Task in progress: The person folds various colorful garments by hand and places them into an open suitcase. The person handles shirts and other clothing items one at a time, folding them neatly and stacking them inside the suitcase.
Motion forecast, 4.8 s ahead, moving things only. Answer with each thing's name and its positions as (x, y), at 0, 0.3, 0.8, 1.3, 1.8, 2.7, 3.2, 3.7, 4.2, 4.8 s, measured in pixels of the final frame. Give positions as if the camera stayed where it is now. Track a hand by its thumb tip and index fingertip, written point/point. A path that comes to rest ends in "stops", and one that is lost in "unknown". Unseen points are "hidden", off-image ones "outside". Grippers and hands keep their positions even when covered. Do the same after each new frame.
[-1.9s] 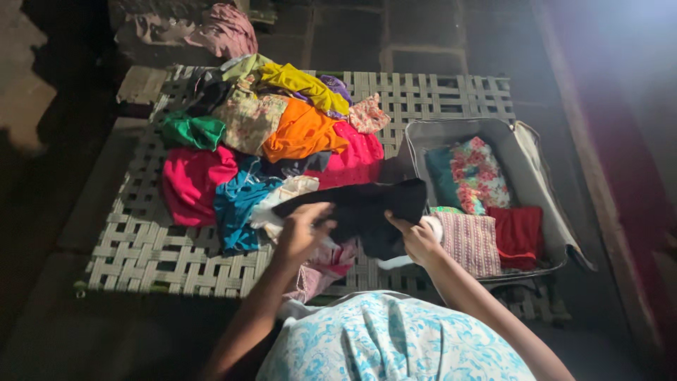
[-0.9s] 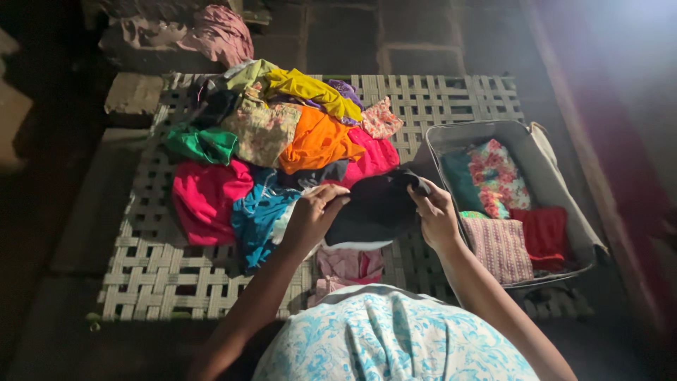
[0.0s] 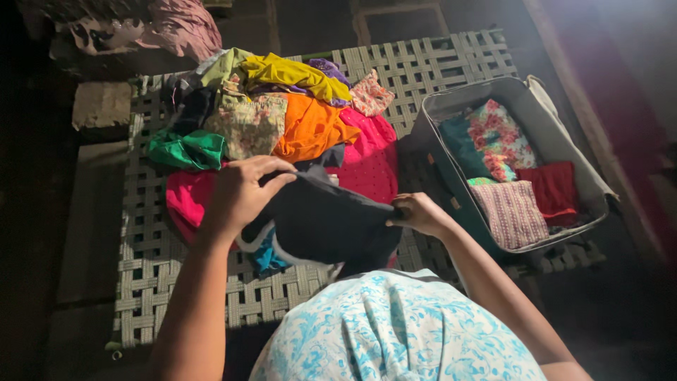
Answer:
black garment with white trim: (328, 222) (335, 215) (358, 210) (324, 209) (351, 201) (349, 202) (353, 216) (356, 214) (349, 205) (357, 202)
left hand: (291, 181)/(290, 171) (264, 208)/(262, 192) (343, 193)/(353, 186) (315, 191)/(323, 179) (326, 214)/(323, 196) (329, 227)/(327, 205) (331, 214)/(326, 184) (320, 198)/(314, 188) (283, 201)/(281, 197) (312, 234)/(302, 214)
right hand: (388, 226)/(394, 212) (423, 182)/(426, 174) (393, 187)/(383, 184) (360, 213)/(355, 171) (359, 188)/(343, 171) (379, 189)/(363, 171) (387, 189)/(379, 178) (387, 191)/(373, 178) (382, 173)/(375, 160) (375, 173)/(370, 157)

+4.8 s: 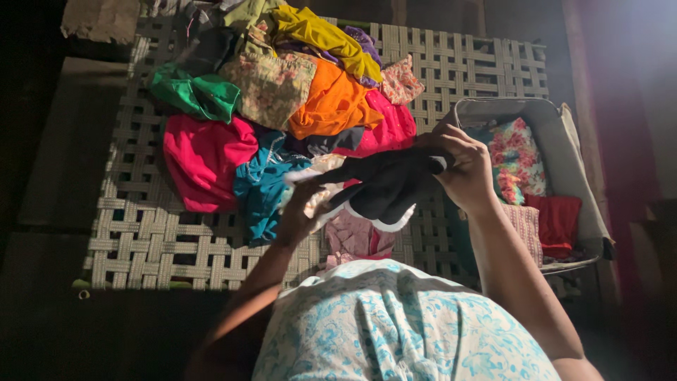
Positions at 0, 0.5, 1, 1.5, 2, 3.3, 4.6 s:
black garment with white trim: (383, 185) (373, 183) (367, 181) (377, 172) (352, 184) (480, 238) (587, 210)
left hand: (324, 207)/(320, 184) (284, 162)/(282, 154) (335, 150)/(351, 148) (349, 189)/(353, 164) (318, 146)/(325, 153) (452, 233)/(455, 220) (523, 223)/(517, 210)
right hand: (417, 159)/(417, 142) (443, 168)/(445, 141) (425, 113)/(421, 113) (446, 111)/(412, 117) (378, 198)/(371, 181) (460, 243)/(462, 234) (561, 234)/(582, 211)

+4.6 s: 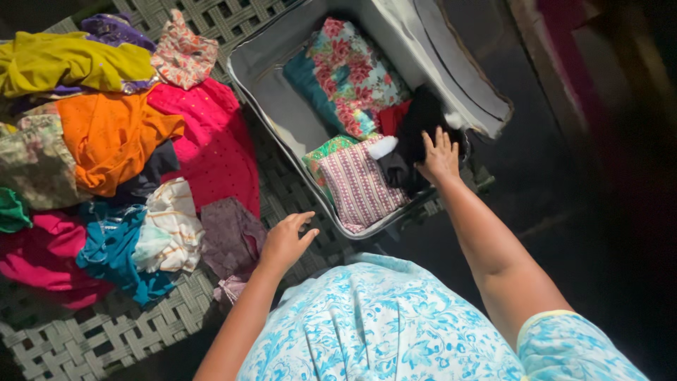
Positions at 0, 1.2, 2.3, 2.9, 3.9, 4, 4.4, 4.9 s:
black garment with white trim: (418, 138) (400, 193) (183, 172) stops
light pink striped garment: (233, 246) (233, 246) (253, 284) (176, 250) (132, 195) (138, 199) (92, 194) (1, 122)
left hand: (317, 231)/(312, 213) (264, 308)/(254, 290) (226, 364)/(221, 358) (47, 313)/(5, 314) outside outside outside outside
right hand: (416, 166)/(425, 130) (355, 215)/(355, 210) (269, 345)/(266, 344) (126, 296)/(110, 284) outside outside outside outside

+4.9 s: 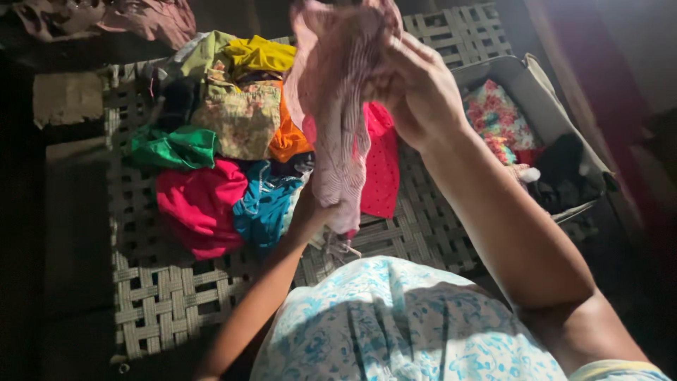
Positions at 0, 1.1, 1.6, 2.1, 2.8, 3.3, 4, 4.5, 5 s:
light pink striped garment: (338, 111) (356, 206) (345, 210) (360, 196) (321, 174) (324, 204) (330, 213) (348, 212) (359, 166)
left hand: (347, 201)/(319, 165) (354, 218)/(325, 164) (322, 182)/(325, 177) (356, 202)/(344, 180) (319, 168)/(310, 157) (237, 170)/(184, 169) (238, 200)/(204, 195) (273, 227)/(267, 212) (254, 149)/(251, 134)
right hand: (394, 39)/(380, 36) (371, 152)/(357, 156) (369, 210)/(353, 200) (370, 149)/(345, 159) (348, 233)/(334, 220) (386, 210)/(378, 197) (414, 180)/(407, 170) (416, 181)/(408, 167) (451, 102)/(457, 94)

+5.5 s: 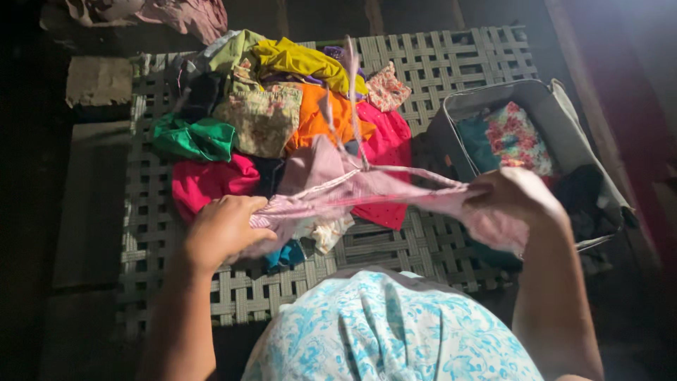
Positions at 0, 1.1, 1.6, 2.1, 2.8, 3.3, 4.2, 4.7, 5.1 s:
light pink striped garment: (354, 190) (370, 194) (371, 166) (368, 207) (371, 217) (382, 223) (373, 222) (367, 229) (352, 225)
left hand: (272, 235)/(269, 200) (308, 235)/(301, 225) (292, 209)/(289, 196) (319, 237)/(324, 232) (364, 244)/(380, 237) (368, 252)/(383, 245) (352, 239)/(364, 227) (344, 240)/(353, 230) (301, 229)/(308, 224)
right hand: (471, 202)/(476, 190) (434, 209)/(434, 216) (458, 205)/(455, 189) (435, 211)/(419, 200) (385, 224)/(388, 205) (395, 234)/(376, 203) (386, 227)/(383, 214) (377, 239)/(372, 227) (377, 226)/(372, 217)

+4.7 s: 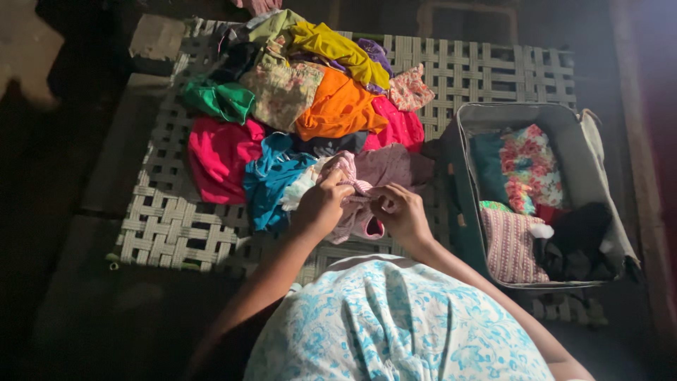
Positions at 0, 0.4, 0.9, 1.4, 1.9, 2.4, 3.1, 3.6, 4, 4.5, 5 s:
light pink striped garment: (365, 193) (351, 185) (342, 180) (351, 176) (400, 152) (445, 226) (468, 245) (511, 161) (346, 191) (366, 167) (375, 169)
left hand: (341, 200)/(351, 192) (301, 180)/(308, 177) (308, 167)/(326, 147) (331, 140)/(343, 124) (348, 173)/(354, 144) (378, 217)/(390, 212) (414, 212)/(430, 208) (372, 187)/(379, 181) (352, 151)/(350, 150) (335, 150)/(327, 125) (331, 159)/(349, 142)
right hand: (372, 205)/(370, 191) (375, 191)/(372, 181) (370, 197)/(369, 178) (359, 201)/(333, 182) (433, 174)/(430, 144) (522, 268)/(512, 252) (581, 294)/(554, 282) outside/(630, 108) (397, 184)/(377, 181) (403, 153)/(398, 148) (413, 159)/(408, 155)

